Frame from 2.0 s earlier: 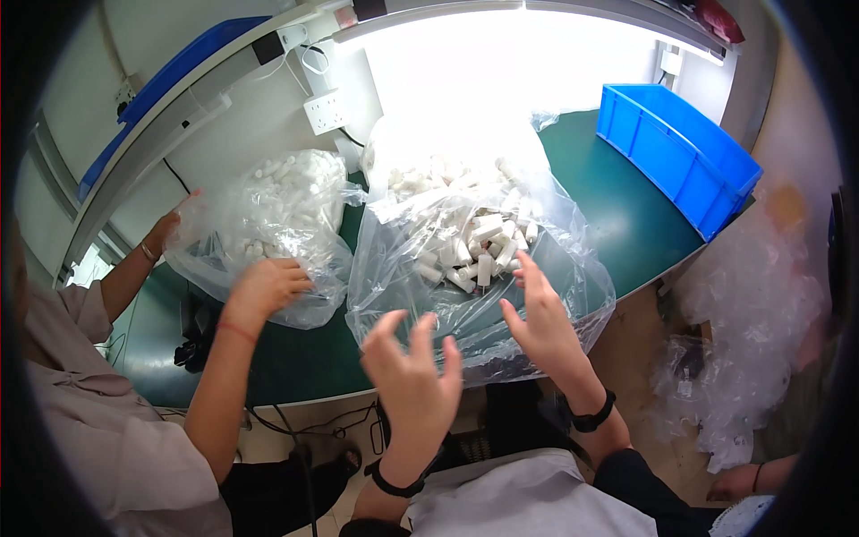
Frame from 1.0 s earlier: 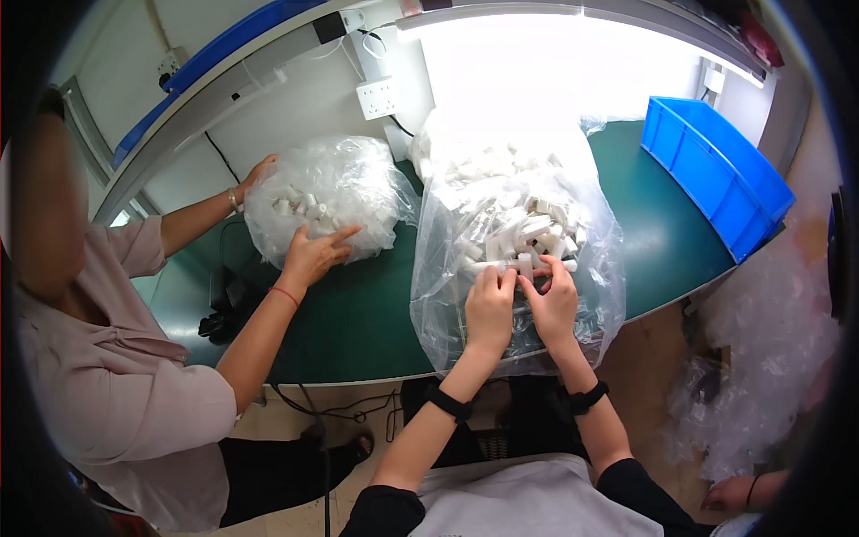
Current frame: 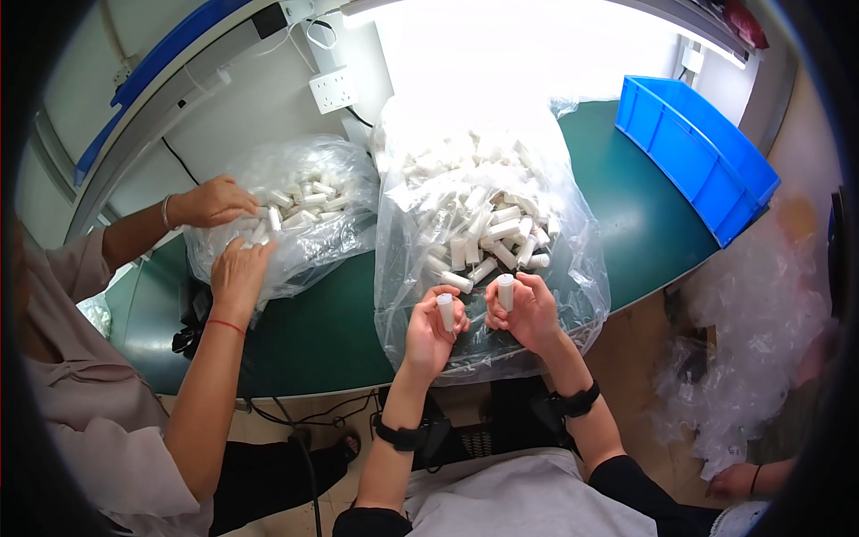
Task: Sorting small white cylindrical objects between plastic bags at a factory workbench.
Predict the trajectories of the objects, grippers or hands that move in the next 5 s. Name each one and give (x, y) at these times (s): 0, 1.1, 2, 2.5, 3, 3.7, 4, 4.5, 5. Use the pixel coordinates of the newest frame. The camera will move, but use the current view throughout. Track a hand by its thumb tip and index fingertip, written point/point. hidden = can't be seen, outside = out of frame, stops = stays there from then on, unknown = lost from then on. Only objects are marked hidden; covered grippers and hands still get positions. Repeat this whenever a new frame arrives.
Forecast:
small white cylinder: (446, 311) (455, 308) (463, 310) (459, 309) (440, 307) (453, 312) (304, 235) hidden hidden
small white cylinder: (505, 291) (500, 293) (492, 290) (479, 300) (466, 303) (477, 306) (333, 228) hidden hidden
left hand: (437, 297)/(453, 294) (454, 304)/(465, 287) (456, 306)/(470, 284) (468, 315)/(458, 293) (450, 306)/(448, 288) (474, 304)/(468, 297) (321, 220)/(317, 215) (374, 261)/(363, 245) (448, 210)/(396, 192)
right hand: (518, 273)/(493, 299) (511, 278)/(491, 290) (505, 288)/(480, 282) (481, 315)/(480, 297) (464, 316)/(470, 297) (497, 304)/(487, 280) (504, 292)/(491, 279) (556, 289)/(555, 281) (544, 129)/(551, 141)

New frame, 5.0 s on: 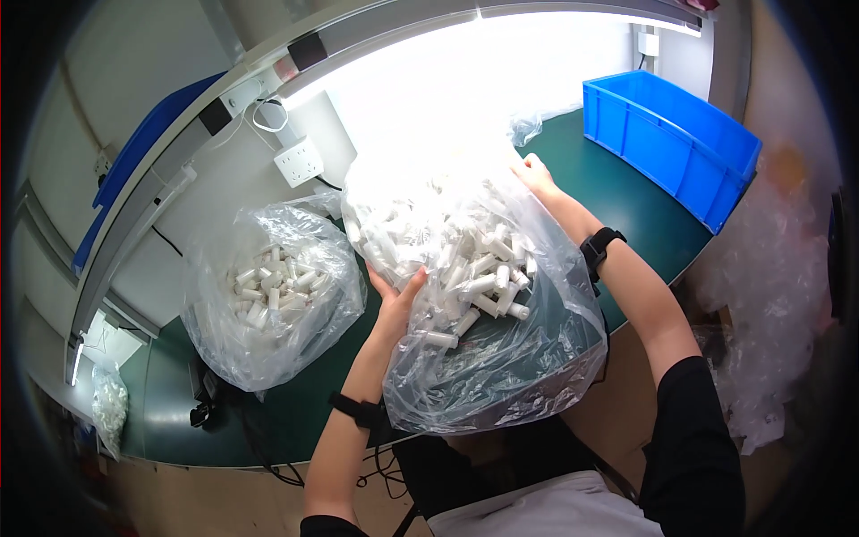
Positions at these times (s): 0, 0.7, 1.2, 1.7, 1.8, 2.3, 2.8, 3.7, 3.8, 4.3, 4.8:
large clear plastic bag of white cylinders: (470, 275) (501, 263) (512, 224) (514, 240) (514, 240) (489, 238) (487, 232) stops
small white cylinder: hidden hidden hidden hidden hidden (438, 311) (438, 311) (438, 311) (438, 311) (413, 327) (393, 358)
small white cylinder: hidden hidden hidden hidden hidden hidden hidden hidden hidden (449, 298) (427, 324)
left hand: (420, 269)/(372, 256) (461, 236)/(414, 228) (476, 174)/(452, 172) (454, 223)/(446, 205) (492, 284)/(490, 258) (404, 303)/(372, 246) (474, 353)/(426, 321) (475, 352)/(427, 322) (474, 354)/(424, 323) (447, 345)/(419, 324) (398, 358)/(387, 351)
right hand: (507, 161)/(517, 170) (593, 192)/(595, 211) (592, 168)/(589, 177) (598, 211)/(612, 200) (550, 265)/(576, 234) (505, 301)/(514, 251) (450, 325)/(447, 292) (475, 295)/(486, 252) (473, 299)/(487, 255) (442, 301)/(435, 281) (436, 332)/(429, 315)

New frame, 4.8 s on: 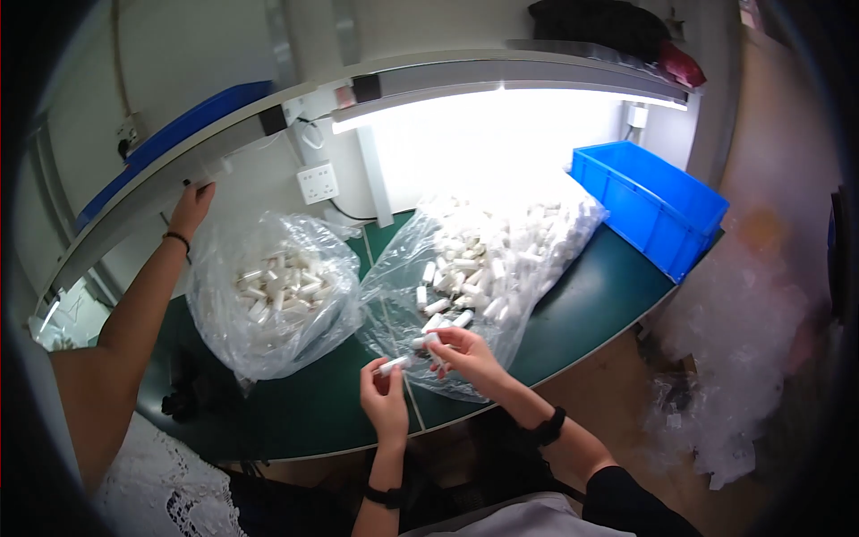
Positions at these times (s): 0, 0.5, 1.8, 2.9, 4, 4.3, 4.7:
small white cylinder: (393, 365) (387, 377) (391, 387) (393, 389) (392, 397) (391, 394) (398, 385)
small white cylinder: (425, 340) (444, 367) (446, 368) (446, 372) (454, 378) (454, 376) (444, 365)
left hand: (395, 368)/(384, 362) (378, 381)/(387, 370) (380, 386)/(403, 369) (382, 386)/(403, 374) (395, 392)/(407, 396) (390, 392)/(408, 384) (400, 385)/(406, 369)
right hand: (434, 346)/(427, 333) (446, 351)/(427, 356) (453, 356)/(429, 367) (435, 382)/(435, 369) (439, 379)/(448, 393) (440, 377)/(448, 390) (444, 369)/(430, 353)

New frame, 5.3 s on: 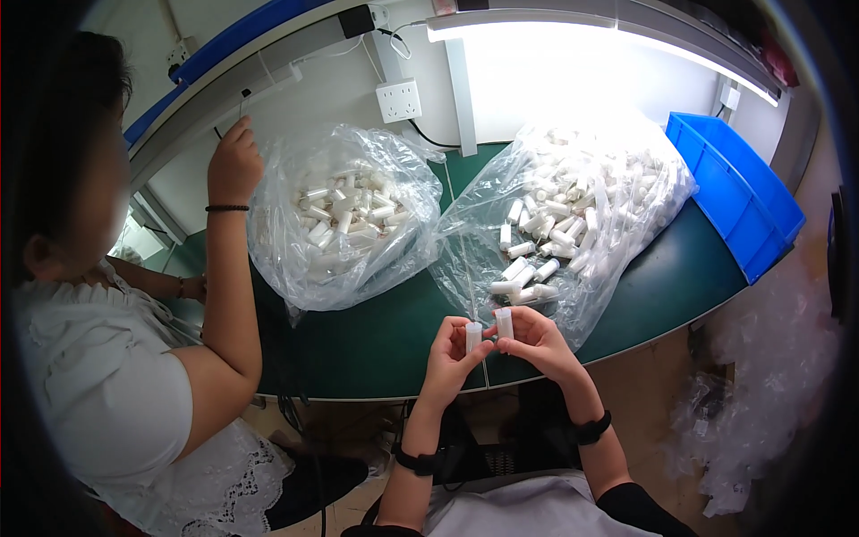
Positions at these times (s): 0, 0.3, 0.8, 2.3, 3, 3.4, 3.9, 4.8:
small white cylinder: hidden hidden hidden hidden hidden (520, 294) (520, 294) (456, 327)
small white cylinder: hidden hidden hidden hidden hidden (550, 283) (557, 283) (494, 311)
left hand: (489, 342)/(475, 325) (487, 342)/(477, 324) (489, 344)/(482, 328) (464, 322)/(471, 318) stops
right hand: (502, 343)/(496, 314) (500, 346)/(495, 316) (500, 348)/(495, 316) (397, 245)/(399, 221) (545, 302)/(537, 265) (547, 304)/(550, 278) (547, 302)/(555, 289) (500, 319)/(503, 310)

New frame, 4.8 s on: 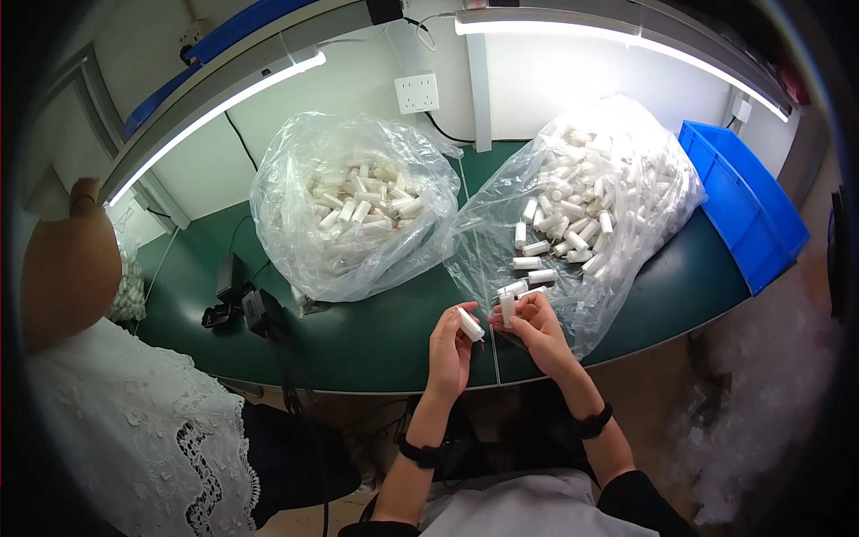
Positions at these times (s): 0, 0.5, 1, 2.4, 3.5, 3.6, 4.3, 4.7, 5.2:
small white cylinder: (468, 324) (459, 321) (458, 309) (465, 324) (481, 345) (481, 345) (476, 342) (476, 335) (475, 324)
small white cylinder: (507, 309) (511, 302) (509, 301) (532, 314) (541, 330) (541, 329) (539, 326) (537, 325) (513, 315)
left hand: (454, 312)/(473, 304) (443, 313)/(457, 300) (453, 323)/(455, 307) (456, 316)/(477, 321) (496, 333)/(488, 353) (497, 333)/(489, 352) (484, 333)/(486, 314) (478, 323)/(477, 309) (472, 328)/(468, 295)
right hand: (513, 317)/(516, 308) (511, 323)/(517, 296) (507, 328)/(512, 292) (524, 307)/(519, 315) (519, 323)/(514, 333) (519, 321)/(515, 332) (531, 314)/(525, 316) (519, 322)/(517, 318) (516, 327)/(506, 303)

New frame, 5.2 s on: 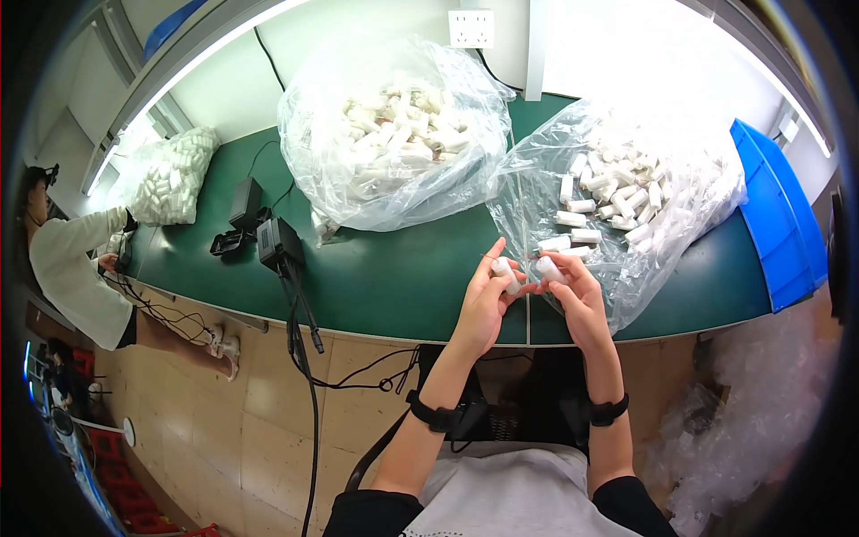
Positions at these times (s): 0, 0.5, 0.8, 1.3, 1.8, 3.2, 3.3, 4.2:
small white cylinder: (506, 275) (514, 279) (515, 281) (520, 274) (521, 258) hidden hidden hidden
small white cylinder: (576, 252) (576, 252) hidden hidden hidden (574, 253) (574, 253) (607, 241)
left hand: (505, 279)/(504, 242) (531, 283)/(517, 261) (540, 288)/(516, 265) (532, 284)/(515, 262) (478, 250)/(505, 239) (509, 268)/(517, 262) (512, 269)/(519, 264) (568, 266)/(570, 246)
right hand: (552, 285)/(545, 256) (564, 270)/(559, 255) (549, 277)/(557, 250) (534, 291)/(549, 260) (537, 273)/(555, 235) (577, 268)/(577, 246) (576, 267)/(580, 248) (610, 260)/(605, 231)

